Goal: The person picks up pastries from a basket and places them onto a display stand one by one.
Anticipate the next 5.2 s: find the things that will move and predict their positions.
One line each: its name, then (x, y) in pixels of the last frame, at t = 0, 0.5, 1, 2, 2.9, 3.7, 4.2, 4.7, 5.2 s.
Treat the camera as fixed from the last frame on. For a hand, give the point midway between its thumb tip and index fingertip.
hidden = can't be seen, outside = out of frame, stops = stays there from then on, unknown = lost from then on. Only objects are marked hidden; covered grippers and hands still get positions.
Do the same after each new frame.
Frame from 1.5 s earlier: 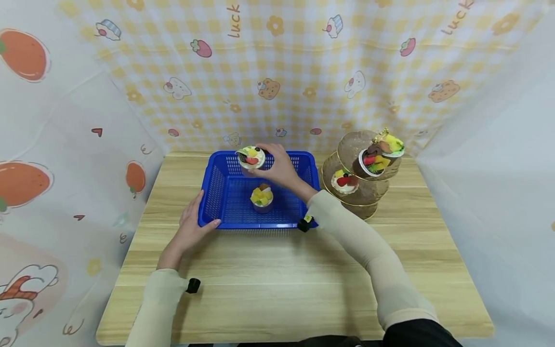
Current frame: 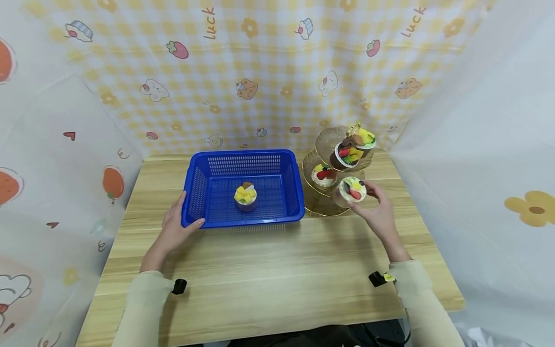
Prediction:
white cream cupcake with mixed fruit: (351, 191) (352, 181) stops
right hand: (353, 192) (355, 180) (355, 175) (351, 176) (319, 202) (241, 167) (240, 180) (239, 190) (241, 195)

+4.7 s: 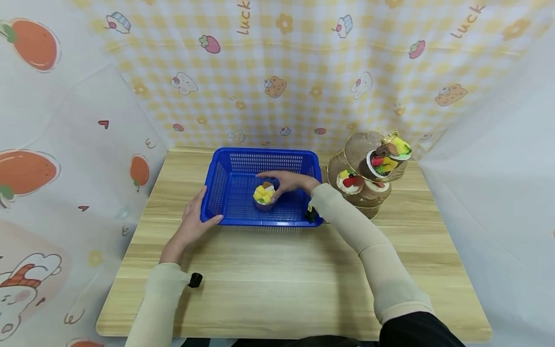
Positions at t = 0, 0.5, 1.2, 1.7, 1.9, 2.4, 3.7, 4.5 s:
yellow mango-topped cupcake: (265, 197) (265, 196) (264, 195) (262, 185) (260, 178) (262, 162) (343, 221) (342, 213)
right hand: (259, 189) (261, 194) (262, 195) (260, 184) (258, 176) (261, 162) (344, 223) (343, 216)

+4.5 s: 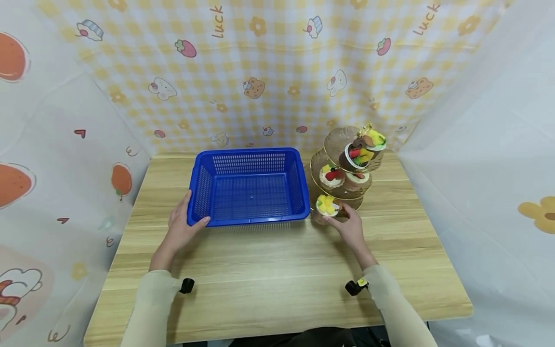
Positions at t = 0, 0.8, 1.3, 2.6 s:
right hand: (328, 210) (327, 205) (326, 201) (326, 197)

